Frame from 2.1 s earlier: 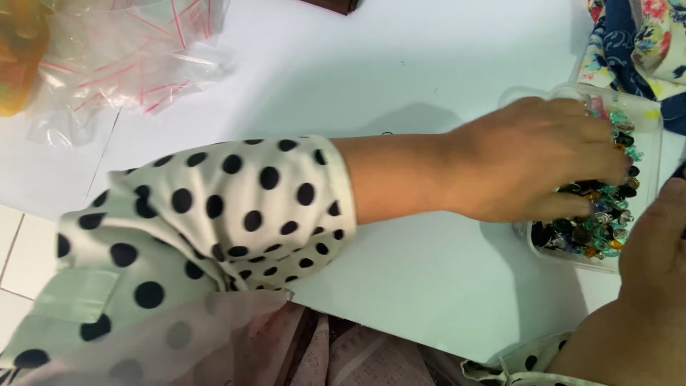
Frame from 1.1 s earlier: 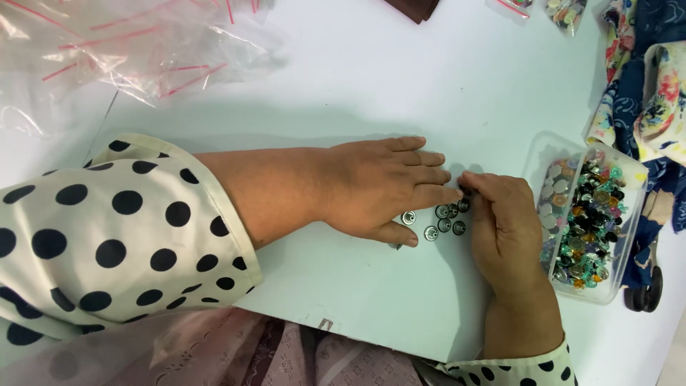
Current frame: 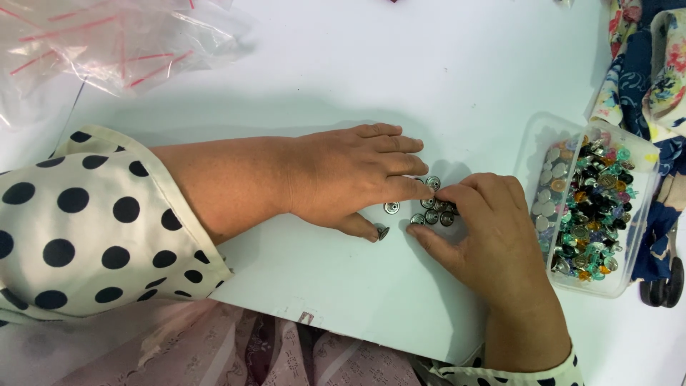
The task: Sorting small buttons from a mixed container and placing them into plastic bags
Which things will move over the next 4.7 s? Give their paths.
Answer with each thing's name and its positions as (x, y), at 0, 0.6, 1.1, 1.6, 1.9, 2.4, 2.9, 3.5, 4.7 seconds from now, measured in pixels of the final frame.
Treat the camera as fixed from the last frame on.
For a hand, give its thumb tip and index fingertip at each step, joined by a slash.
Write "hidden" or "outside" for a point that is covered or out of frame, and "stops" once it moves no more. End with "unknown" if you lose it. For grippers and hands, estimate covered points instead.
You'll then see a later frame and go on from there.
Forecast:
silver metal button: (382, 232) (382, 232) (382, 232) (382, 232) (382, 232) (382, 232) (385, 227) (406, 232) (407, 234)
left hand: (373, 240)/(429, 194) (387, 211)/(433, 168) (396, 187)/(437, 157) (394, 197)/(434, 160) (393, 194)/(432, 162) (385, 171)/(423, 168) (377, 188)/(385, 199) (380, 191)/(377, 201) (370, 193)/(372, 203)
right hand: (414, 230)/(440, 195) (438, 218)/(445, 204) (430, 212)/(438, 182) (432, 208)/(439, 184) (433, 207)/(439, 181) (416, 205)/(417, 187) (397, 242)/(380, 228) (451, 232)/(441, 229) (423, 249)/(410, 231)

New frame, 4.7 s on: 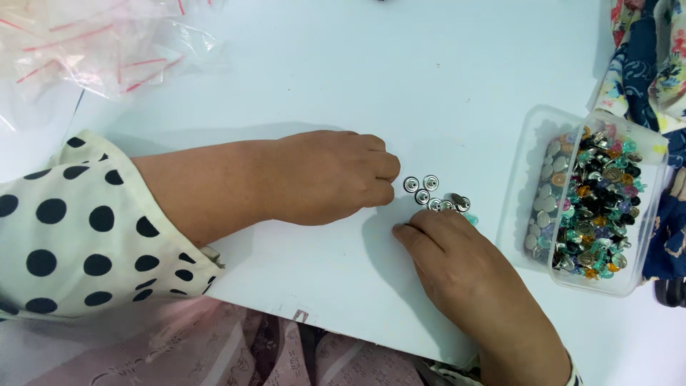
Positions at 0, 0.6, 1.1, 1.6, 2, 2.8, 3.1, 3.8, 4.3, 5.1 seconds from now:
small clear zip bag: hidden hidden hidden hidden hidden outside (184, 61) (462, 111) (456, 151) (462, 159)
left hand: (363, 188)/(365, 199) (498, 209)/(508, 224) (551, 227)/(570, 208) (237, 277)/(242, 253) (135, 165)/(117, 117) (155, 143)/(146, 99) (129, 141)/(151, 107) (457, 118)/(472, 121) (453, 147)/(446, 153) (454, 147)/(474, 135)
right hand: (416, 243)/(402, 225) (586, 220)/(568, 215) (638, 202)/(634, 192) (335, 261)/(328, 256) (175, 82)/(156, 64) (203, 0)/outside (269, 61)/(251, 75) (513, 134)/(494, 127) (467, 161)/(498, 148) (473, 160)/(484, 170)

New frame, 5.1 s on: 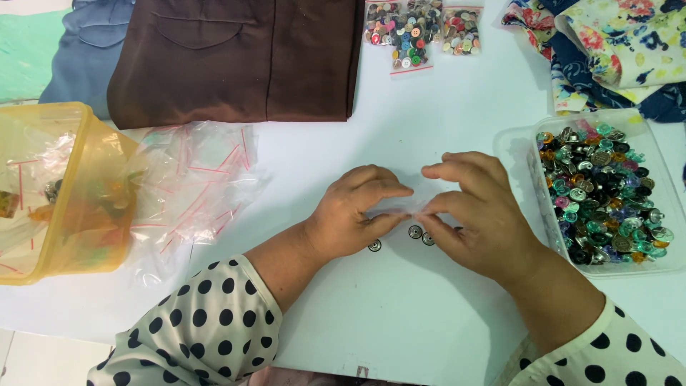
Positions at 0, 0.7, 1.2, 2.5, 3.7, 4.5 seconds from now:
small clear zip bag: (412, 210) (415, 202) (416, 209) (394, 196) (399, 199) (368, 162)
left hand: (406, 203)/(410, 193) (420, 221)/(424, 178) (418, 226)/(424, 189) (413, 213)/(401, 170) (416, 223)/(410, 172) (383, 177)/(375, 145)
right hand: (420, 208)/(429, 212) (410, 219)/(416, 216) (415, 217)/(419, 205) (449, 241)/(437, 245) (470, 243)/(466, 247) (452, 258)/(427, 225)

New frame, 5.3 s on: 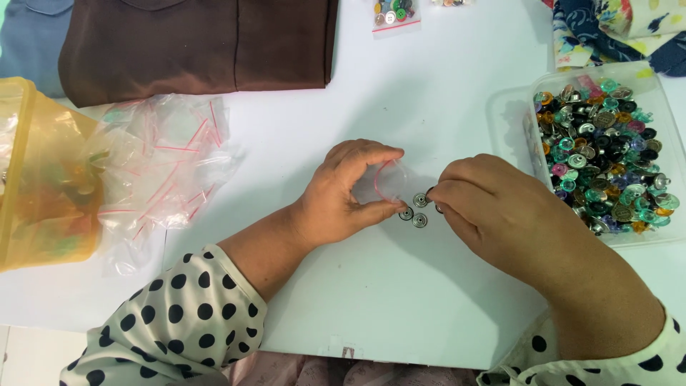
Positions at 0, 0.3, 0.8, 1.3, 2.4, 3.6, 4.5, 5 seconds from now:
small clear zip bag: (383, 182) (397, 200) (371, 168) (391, 199) (385, 183) (390, 207) (372, 173) (384, 191)
silver metal button: (394, 203) (394, 203) (394, 203) hidden hidden hidden (399, 207) (419, 195)
silver metal button: (420, 199) (420, 199) (420, 199) hidden (432, 187) hidden hidden hidden
silver metal button: (439, 208) (439, 207) (438, 207) (411, 201) hidden hidden hidden hidden
left hand: (404, 207)/(398, 158) (415, 228)/(417, 177) (396, 196)/(385, 141) (411, 228)/(412, 175) (405, 214)/(401, 158) (413, 240)/(416, 183) (393, 200)/(385, 144) (406, 218)/(404, 165)
right hand: (443, 198)/(434, 197) (436, 203)/(415, 200) (444, 205)/(440, 204) (428, 201)/(419, 201) (445, 186)/(436, 197) (431, 209)/(427, 202) (434, 227)/(410, 234) (432, 202)/(421, 204)

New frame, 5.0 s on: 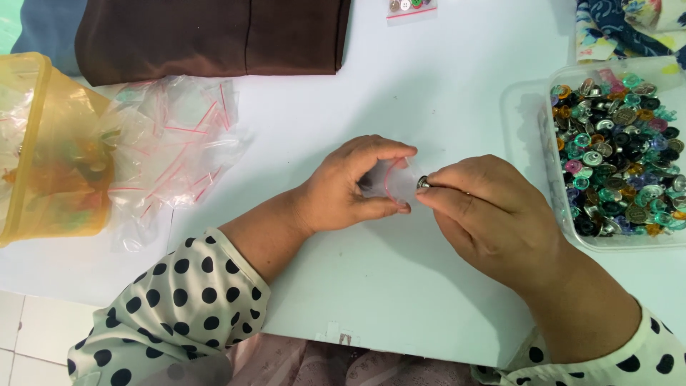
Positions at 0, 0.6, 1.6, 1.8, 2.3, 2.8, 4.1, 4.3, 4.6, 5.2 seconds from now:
small clear zip bag: (388, 180) (388, 149) (412, 128) (422, 141) (444, 127) (429, 164) (404, 257) (406, 259) (406, 265) (404, 268)
left hand: (409, 209)/(410, 153) (397, 178)/(385, 121) (362, 152)/(371, 125) (351, 141)/(392, 126) (372, 163)/(386, 128) (368, 172)/(368, 177) (352, 355)/(347, 312) (354, 364)/(350, 324) (362, 357)/(355, 314) (352, 350)/(349, 311)
right hand: (437, 192)/(424, 193) (360, 235)/(351, 231) (389, 150)/(391, 129) (409, 163)/(404, 134) (405, 162)/(413, 162) (377, 179)/(380, 176) (379, 334)/(384, 286) (376, 344)/(376, 314) (372, 342)/(369, 311) (370, 350)/(367, 307)

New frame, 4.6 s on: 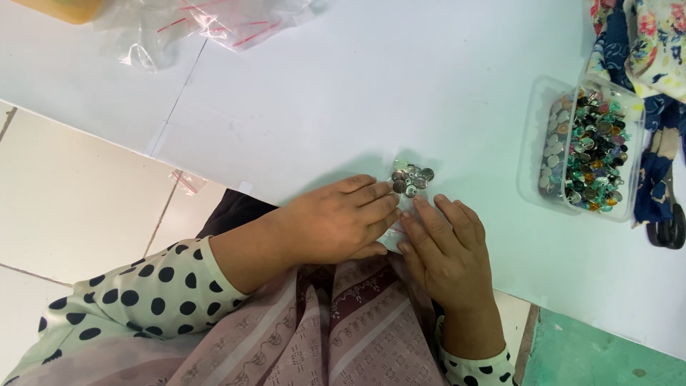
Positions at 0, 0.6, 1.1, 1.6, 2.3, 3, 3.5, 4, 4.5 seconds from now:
small clear zip bag: (405, 199) (402, 202) (400, 203) (397, 209) (401, 218) outside outside outside hidden
left hand: (388, 252)/(394, 213) (375, 246)/(389, 209) (364, 246)/(380, 224) (370, 244)/(373, 237) (346, 254)/(351, 248) unknown
right hand: (398, 241)/(403, 215) (397, 247)/(404, 210) (391, 250)/(400, 215) (391, 253)/(392, 231) (403, 256)/(397, 246) outside (186, 106)/(188, 99) (284, 135)/(293, 145) (609, 148)/(623, 130)

